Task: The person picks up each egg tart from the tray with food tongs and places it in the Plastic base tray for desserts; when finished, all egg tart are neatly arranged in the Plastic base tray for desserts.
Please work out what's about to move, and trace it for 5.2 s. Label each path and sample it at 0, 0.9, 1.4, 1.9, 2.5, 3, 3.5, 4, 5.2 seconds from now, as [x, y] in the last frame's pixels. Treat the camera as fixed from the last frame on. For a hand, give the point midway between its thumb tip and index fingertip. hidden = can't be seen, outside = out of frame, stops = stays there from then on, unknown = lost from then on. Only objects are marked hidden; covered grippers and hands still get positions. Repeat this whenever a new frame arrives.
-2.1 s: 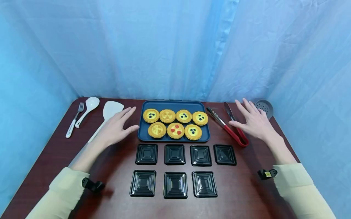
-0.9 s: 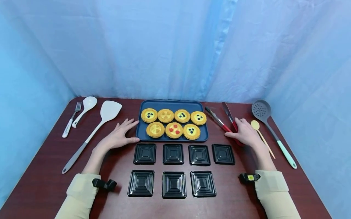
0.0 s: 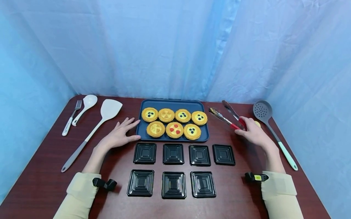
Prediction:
metal tongs with red handles: [231, 119] [229, 120] [225, 123] [223, 124] [223, 124] [222, 125] [222, 125] [222, 125] [225, 122]
right hand: [238, 124] [236, 123] [232, 125] [230, 126] [228, 127] [227, 127] [227, 127] [227, 127] [229, 124]

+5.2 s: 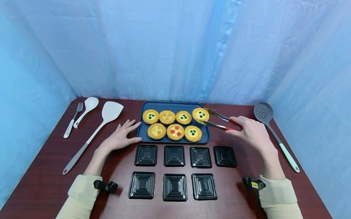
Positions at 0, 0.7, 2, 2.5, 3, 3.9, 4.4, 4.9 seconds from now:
metal tongs with red handles: [225, 123] [200, 126] [174, 147] stops
egg tart with three blueberries: [201, 115] [175, 121] [146, 149] [145, 151] stops
right hand: [230, 126] [207, 128] [180, 148] stops

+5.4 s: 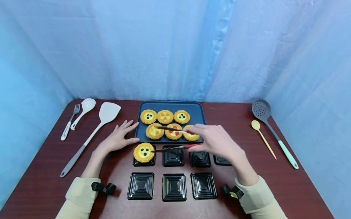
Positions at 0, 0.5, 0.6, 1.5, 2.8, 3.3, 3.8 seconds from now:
metal tongs with red handles: [184, 139] [218, 133] [220, 133] [217, 135] stops
right hand: [189, 140] [223, 135] [224, 135] [222, 137] stops

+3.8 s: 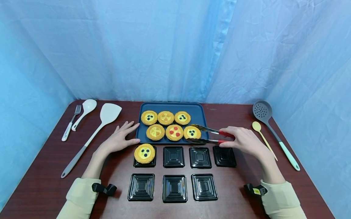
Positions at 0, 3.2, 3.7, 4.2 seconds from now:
metal tongs with red handles: [217, 137] [216, 136] [208, 144] [202, 150]
egg tart with three blueberries: [192, 134] [190, 131] [179, 143] [174, 151]
right hand: [221, 138] [221, 137] [213, 145] [207, 150]

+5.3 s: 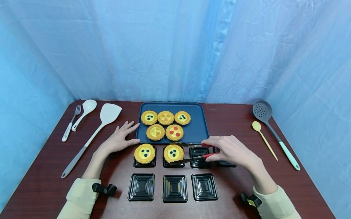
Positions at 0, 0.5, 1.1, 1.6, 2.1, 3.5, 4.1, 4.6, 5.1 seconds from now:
metal tongs with red handles: [201, 151] [201, 151] [201, 152] [201, 151] [207, 141] [205, 124] stops
right hand: [206, 152] [206, 152] [206, 152] [206, 152] [211, 141] [210, 126] stops

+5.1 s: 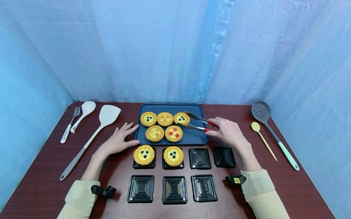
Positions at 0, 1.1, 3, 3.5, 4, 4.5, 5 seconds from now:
metal tongs with red handles: [204, 125] [215, 129] [231, 154] [231, 155] [231, 155] [231, 155] [225, 136]
egg tart with three blueberries: [182, 119] [191, 122] [201, 154] stops
right hand: [209, 127] [221, 131] [236, 155] [235, 155] [235, 155] [236, 155] [228, 138]

